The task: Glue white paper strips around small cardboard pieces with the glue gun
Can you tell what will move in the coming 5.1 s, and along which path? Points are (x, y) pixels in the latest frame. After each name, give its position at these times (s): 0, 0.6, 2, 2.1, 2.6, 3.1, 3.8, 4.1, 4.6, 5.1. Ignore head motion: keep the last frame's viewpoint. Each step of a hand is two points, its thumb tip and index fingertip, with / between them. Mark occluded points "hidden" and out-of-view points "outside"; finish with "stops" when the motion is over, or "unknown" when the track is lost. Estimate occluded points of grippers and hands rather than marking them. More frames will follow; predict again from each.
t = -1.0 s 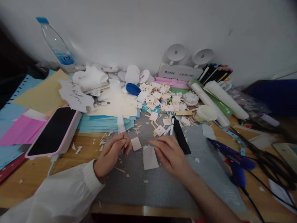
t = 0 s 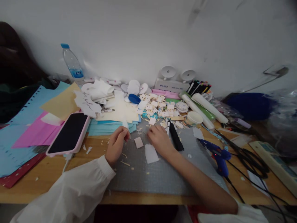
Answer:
left hand: (127, 130)/(128, 138) (135, 139)/(137, 138) (134, 142)/(138, 139) (134, 142)/(138, 139) (133, 142)/(138, 139) (133, 143)/(138, 139) (159, 146)/(160, 138) (151, 134)/(153, 135) (141, 151)/(142, 137) (140, 150)/(140, 137)
right hand: (148, 135)/(148, 137) (145, 140)/(147, 142) (160, 120)/(158, 122) (162, 119)/(160, 120) (147, 139)/(148, 141) (161, 120)/(160, 122) (163, 137)/(163, 140) (177, 136)/(178, 144) (148, 134)/(150, 136) (146, 135)/(148, 137)

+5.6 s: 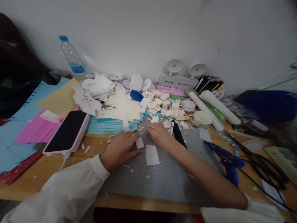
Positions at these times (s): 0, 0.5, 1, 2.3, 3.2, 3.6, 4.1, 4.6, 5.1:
small pale pink cardboard square: (139, 142) (142, 143) (169, 133) hidden (151, 150) stops
white paper piece: (152, 155) (152, 155) (152, 155) (148, 168) hidden hidden hidden hidden hidden
cardboard figure with stick limbs: hidden hidden hidden hidden hidden hidden hidden (137, 95) (160, 145)
left hand: (141, 151)/(140, 138) (143, 145)/(144, 140) (168, 133)/(167, 128) (130, 114)/(128, 112) (137, 150)/(140, 148) (152, 158)/(151, 160) (138, 104)/(136, 101) (135, 90)/(134, 94) (154, 136)/(156, 135)
right hand: (147, 132)/(149, 136) (185, 131)/(182, 132) (174, 132)/(173, 134) (157, 168)/(155, 162) (154, 156)/(157, 163) (152, 162)/(166, 171) (154, 156)/(164, 168) (160, 149)/(167, 162) (162, 150)/(159, 146)

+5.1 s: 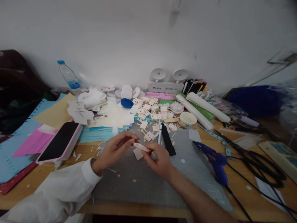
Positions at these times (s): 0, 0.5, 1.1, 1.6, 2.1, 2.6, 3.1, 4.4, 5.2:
small pale pink cardboard square: (138, 154) (135, 148) (133, 142) stops
cardboard figure with stick limbs: (141, 147) (137, 156) (130, 169) (134, 163) (130, 161) (130, 161) (130, 161) (141, 162) (141, 160)
white pen with black band: (160, 134) (160, 134) (160, 134) (158, 134) (149, 149) (164, 197) (259, 207) (149, 153) (154, 149)
left hand: (133, 140)/(138, 139) (133, 159)/(142, 148) (128, 144)/(132, 142) (137, 169)/(142, 159) (135, 154)/(138, 140) (141, 191)/(132, 184) (103, 194)/(115, 185) (154, 217)/(148, 186) (154, 218)/(148, 185)
right hand: (144, 152)/(141, 149) (143, 161)/(137, 164) (151, 154)/(148, 147) (159, 140)/(163, 142) (157, 154)/(159, 155) (138, 184)/(144, 186) (213, 169)/(212, 171) (138, 151)/(143, 157) (142, 147)/(148, 153)

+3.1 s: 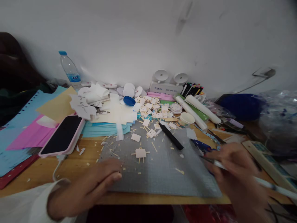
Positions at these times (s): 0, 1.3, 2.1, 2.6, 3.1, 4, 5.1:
cardboard figure with stick limbs: (141, 153) (144, 158) (145, 157) (144, 158) (144, 157) (144, 157) (140, 153)
white pen with black band: (253, 179) (156, 147) (159, 143) (156, 143) (157, 146) (159, 142) (167, 143)
left hand: (119, 180)/(128, 173) (158, 205)/(151, 178) (158, 206)/(151, 177) (158, 204)/(152, 180) (158, 204)/(153, 179) (157, 204)/(152, 178) (151, 161)/(148, 165)
right hand: (216, 157)/(213, 159) (142, 146)/(148, 151) (146, 143)/(152, 147) (143, 144)/(151, 149) (144, 147)/(150, 152) (145, 143)/(152, 147) (157, 135)/(158, 149)

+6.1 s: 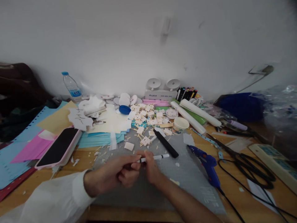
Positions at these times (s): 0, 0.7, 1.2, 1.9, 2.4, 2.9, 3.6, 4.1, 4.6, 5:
cardboard figure with stick limbs: (133, 162) (133, 162) (133, 162) (133, 162) (133, 162) (130, 141) stops
white pen with black band: (155, 158) hidden hidden hidden hidden hidden (134, 129) (134, 129) hidden hidden
flat tan strip: (167, 125) hidden hidden hidden (152, 150) (163, 172) (143, 170) (141, 169) (170, 139) (175, 145)
left hand: (141, 157)/(131, 168) (139, 178)/(160, 164) (108, 166)/(116, 159) (109, 170)/(116, 162) (128, 168)/(132, 161) (127, 144)/(128, 137) (125, 176)/(131, 173) (125, 175)/(130, 173) (125, 177)/(126, 179) (127, 149)/(129, 142)
right hand: (146, 150)/(139, 162) (137, 192)/(140, 199) (185, 186)/(176, 174) (160, 124)/(162, 123) (158, 145)/(158, 144) (155, 158)/(152, 157) (139, 165)/(133, 160) (139, 162)/(132, 160) (170, 138)/(165, 135) (154, 165)/(147, 163)

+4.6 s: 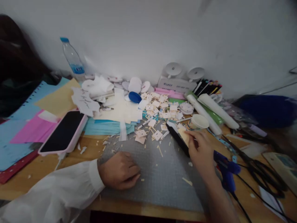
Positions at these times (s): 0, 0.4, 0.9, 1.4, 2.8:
small pale pink cardboard square: (140, 139) (140, 139) hidden hidden (143, 163)
cardboard figure with stick limbs: (141, 133) (140, 135) (145, 139) (152, 137) (150, 104)
flat tan strip: (184, 136) (190, 143) stops
left hand: (138, 173)/(138, 175) (139, 143)/(141, 135) (145, 137)/(143, 138) (151, 140)/(150, 138) (155, 108)/(153, 101)
right hand: (190, 137)/(184, 133) (170, 164)/(163, 161) (149, 144)/(148, 139) (156, 141)/(156, 139) (145, 155)/(153, 162)

